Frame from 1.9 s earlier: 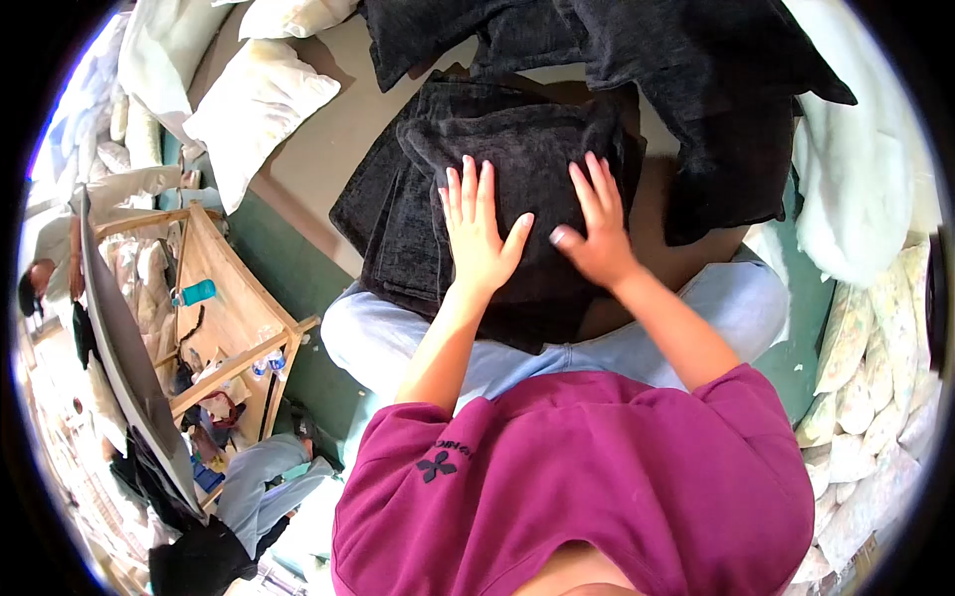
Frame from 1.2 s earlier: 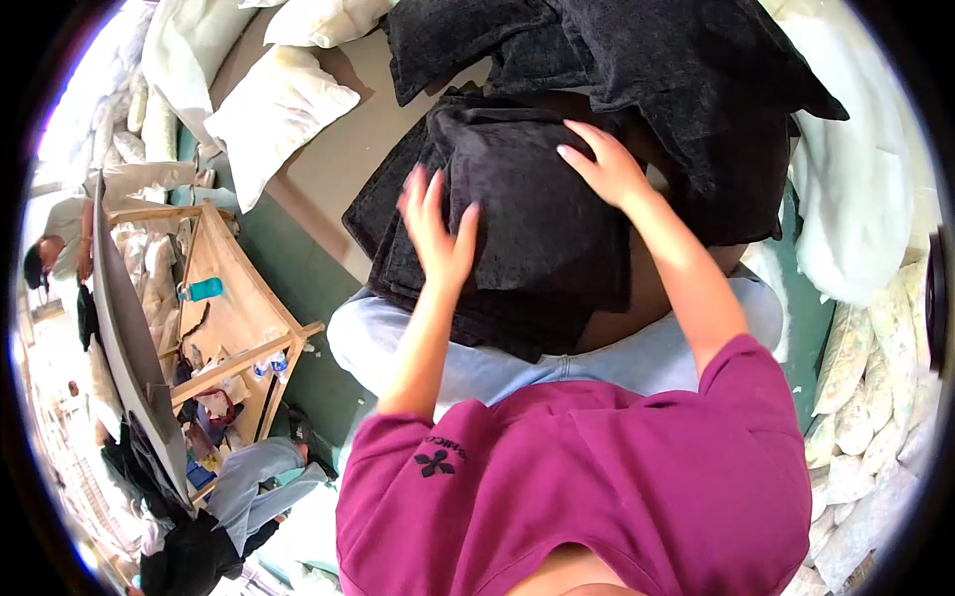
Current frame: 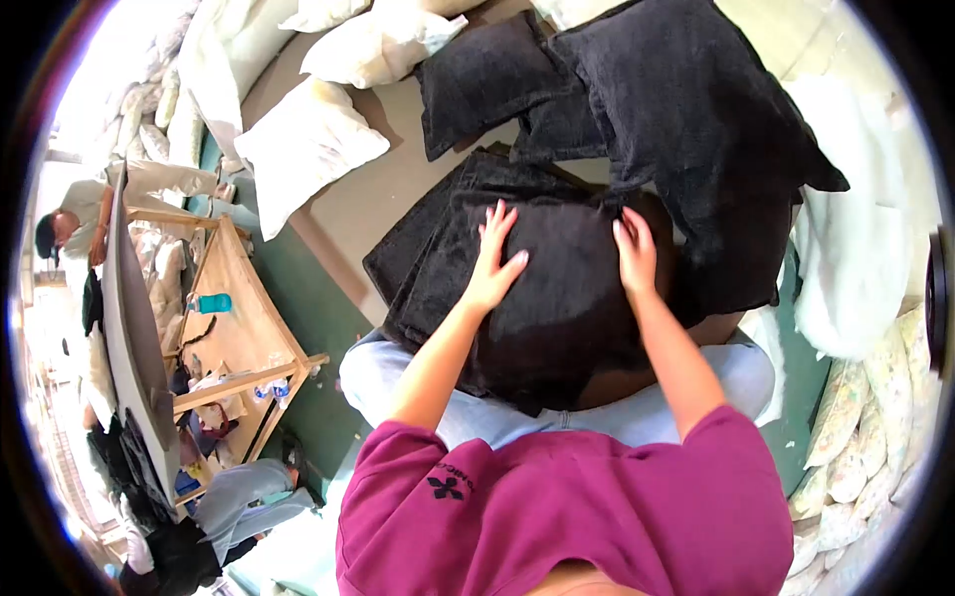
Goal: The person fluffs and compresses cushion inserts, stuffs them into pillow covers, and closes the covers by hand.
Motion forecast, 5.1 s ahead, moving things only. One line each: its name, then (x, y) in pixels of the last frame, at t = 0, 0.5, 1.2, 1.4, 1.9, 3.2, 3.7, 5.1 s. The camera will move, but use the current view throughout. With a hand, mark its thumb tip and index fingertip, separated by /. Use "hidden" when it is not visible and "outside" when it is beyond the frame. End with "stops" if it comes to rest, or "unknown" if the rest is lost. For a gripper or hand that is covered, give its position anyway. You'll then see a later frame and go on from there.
black velvet pillow: (560, 291) (528, 285) (394, 174) stops
white cushion insert: (380, 45) (380, 45) (380, 45) (356, 51) (383, 78) (520, 296) (531, 261) (560, 243)
left hand: (527, 258)/(514, 211) (415, 237)/(422, 219) (336, 233)/(342, 225) (358, 238)/(354, 230) (379, 229)/(389, 224) (463, 303)/(423, 264) (532, 252)/(521, 220) (596, 328)/(546, 258)
right hand: (617, 223)/(624, 208) (506, 325)/(512, 299) (320, 115)/(328, 110) (359, 100)/(351, 77) (436, 22)/(428, 7) (587, 281)/(605, 237) (537, 241)/(537, 205) (560, 208)/(545, 220)

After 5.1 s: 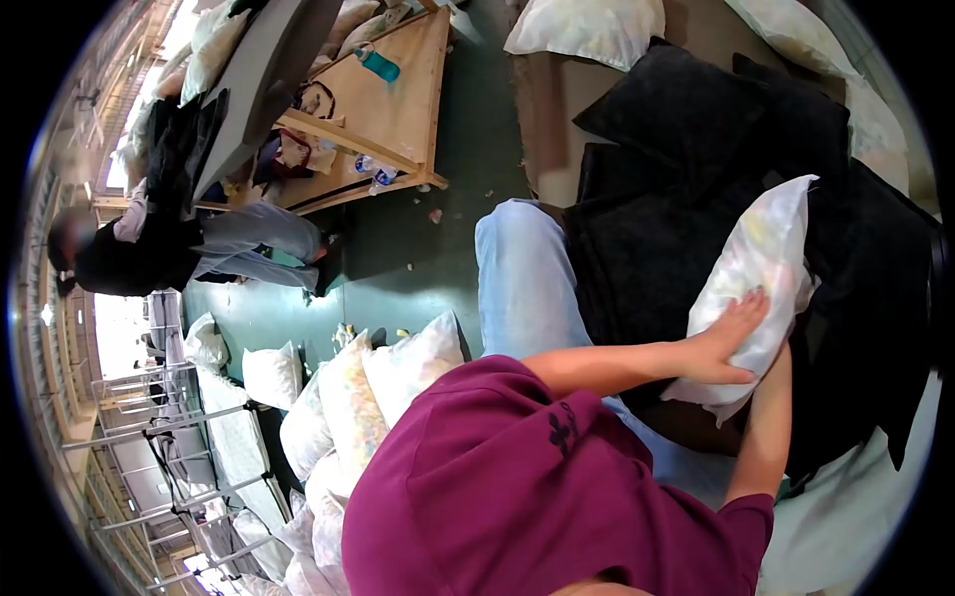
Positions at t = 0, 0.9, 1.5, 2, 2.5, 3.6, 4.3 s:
white cushion insert: (751, 291) (695, 339) (696, 327) (688, 341) (798, 452) (759, 395) (772, 338)
black velvet pillow cover: (645, 268) (645, 268) (645, 268) (645, 268) (645, 268) (694, 283) (712, 216)
left hand: (746, 378)/(764, 298) (702, 468)/(718, 449) (706, 430)/(714, 421) (658, 479)/(666, 473) (667, 356)/(685, 317) (708, 274)/(713, 270) (750, 274)/(745, 275)
right hand: (779, 271)/(757, 265) (750, 349)/(731, 338) (747, 305)/(752, 296) (738, 313)/(716, 316) (817, 473)/(822, 448) (745, 400)/(777, 393) (723, 279)/(731, 277)

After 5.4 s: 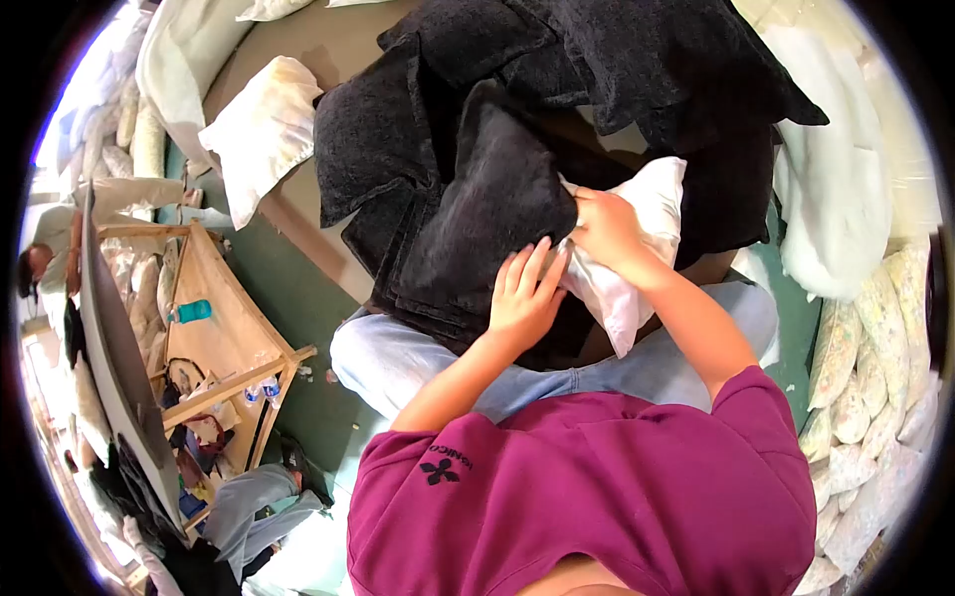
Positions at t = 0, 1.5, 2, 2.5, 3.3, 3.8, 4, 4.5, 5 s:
white cushion insert: (627, 246) (549, 279) (644, 249) (612, 338) (583, 238) (575, 237) (599, 243) (571, 219) (540, 235)
black velvet pillow cover: (489, 216) (493, 217) (505, 246) (517, 228) (555, 231) (541, 246) (563, 224) (538, 241) (524, 236)
left hand: (558, 291)/(566, 254) (562, 318)/(544, 316) (557, 312)/(566, 291) (612, 314)/(633, 283) (557, 327)/(539, 310) (556, 306)/(526, 280) (591, 308)/(558, 291) (570, 264)/(536, 260) (529, 296)/(507, 298)
right hand: (571, 224)/(566, 207) (560, 322)/(561, 239) (690, 246)/(683, 212) (655, 358)/(632, 315) (545, 262)/(549, 256) (602, 291)/(590, 279) (572, 308)/(563, 300) (550, 272)/(545, 265) (538, 306)/(537, 299)

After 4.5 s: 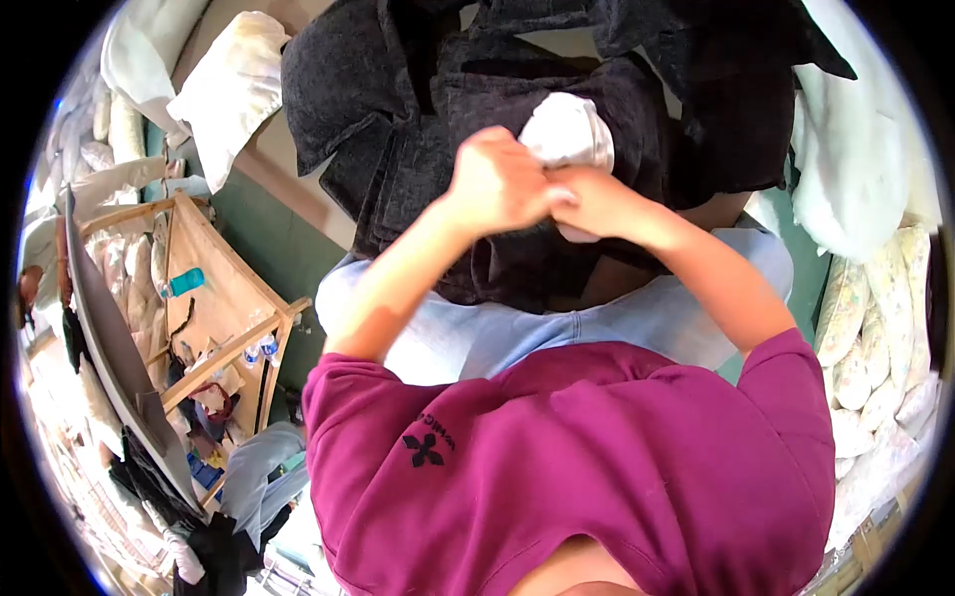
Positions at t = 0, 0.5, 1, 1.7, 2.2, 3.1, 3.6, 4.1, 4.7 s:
white cushion insert: (569, 146) (533, 165) (540, 143) (554, 187) (567, 192) (593, 203) (553, 194) (558, 181) (564, 168)
black velvet pillow cover: (530, 171) (512, 166) (511, 164) (538, 170) (556, 145) (571, 226) (580, 205) (578, 193) (581, 192)
left hand: (568, 198)/(528, 194) (522, 235)/(495, 238) (611, 243)/(583, 245) (576, 230)/(531, 162) (588, 163)/(560, 117) (537, 275)/(529, 243) (522, 220)/(494, 191) (563, 241)/(539, 265) (512, 145)/(510, 165)
right hand: (545, 207)/(540, 199) (532, 247)/(531, 239) (506, 159)/(507, 161) (576, 177)/(595, 172) (576, 170)/(582, 179) (649, 199)/(666, 215) (553, 297)/(574, 298) (549, 237)/(547, 212) (580, 233)/(582, 224)

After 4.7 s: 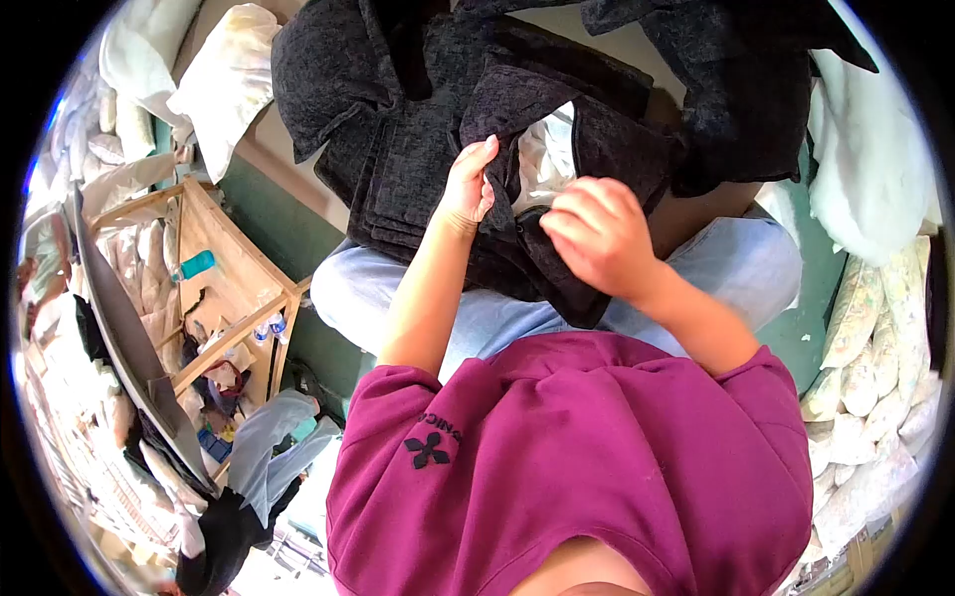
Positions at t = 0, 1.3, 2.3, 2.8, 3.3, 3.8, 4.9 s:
black velvet pillow cover: (564, 182) (561, 193) (564, 198) (559, 192) (559, 199) (557, 193) (514, 161)
left hand: (490, 133)/(489, 154) (515, 184)/(490, 171) (587, 176)/(563, 186) (603, 138)/(584, 142) (610, 163)/(607, 158) (422, 226)/(412, 231) (474, 138)/(417, 99)
right hand: (554, 229)/(554, 221) (543, 206)/(553, 202) (604, 153)/(602, 149) (600, 125)/(596, 129) (602, 120)/(611, 117) (627, 105)/(614, 95) (555, 128)/(575, 77)

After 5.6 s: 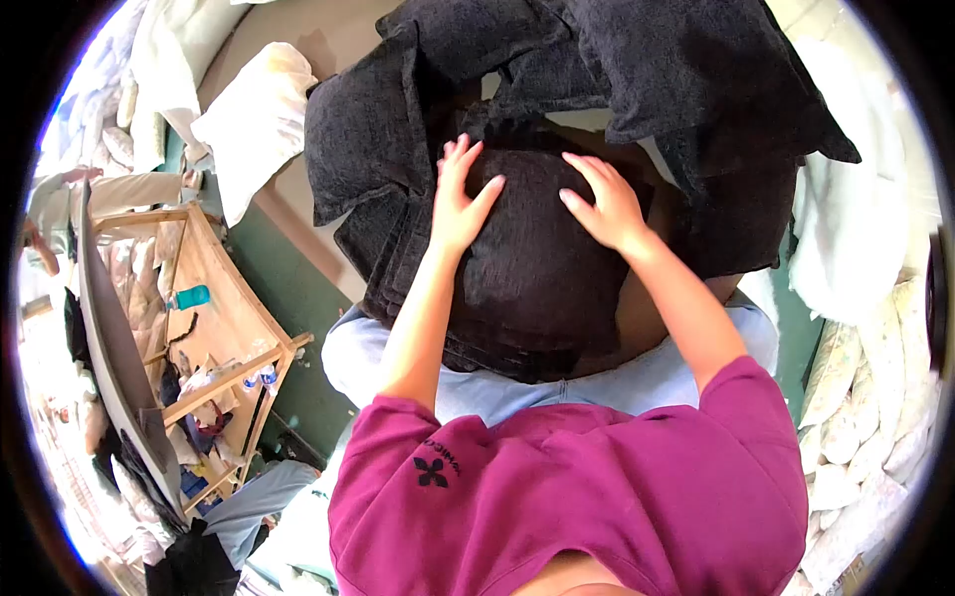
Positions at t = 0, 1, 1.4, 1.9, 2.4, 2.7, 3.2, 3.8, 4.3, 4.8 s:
black velvet pillow cover: (534, 250) (529, 290) (517, 247) (486, 34) (479, 54) stops
white cushion insert: (257, 124) (257, 124) (257, 124) (257, 124) (257, 124) (252, 127) (346, 42) (562, 292) (552, 305) (555, 272)
left hand: (499, 183)/(481, 147) (456, 281)/(444, 239) (414, 219)/(405, 173) (364, 209)/(370, 202) (380, 274)/(390, 271) (364, 262)/(371, 262) (383, 250)/(379, 249) (422, 270)/(414, 256) (557, 313)/(553, 288) (559, 209)/(556, 166)
right hand: (567, 193)/(570, 155) (557, 264)/(595, 218) (532, 259)/(542, 226) (518, 32)/(556, 70) (270, 193)/(272, 185) (278, 170)/(264, 146) outside (610, 379)/(608, 369) (574, 322)/(569, 292) (590, 190)/(598, 155)

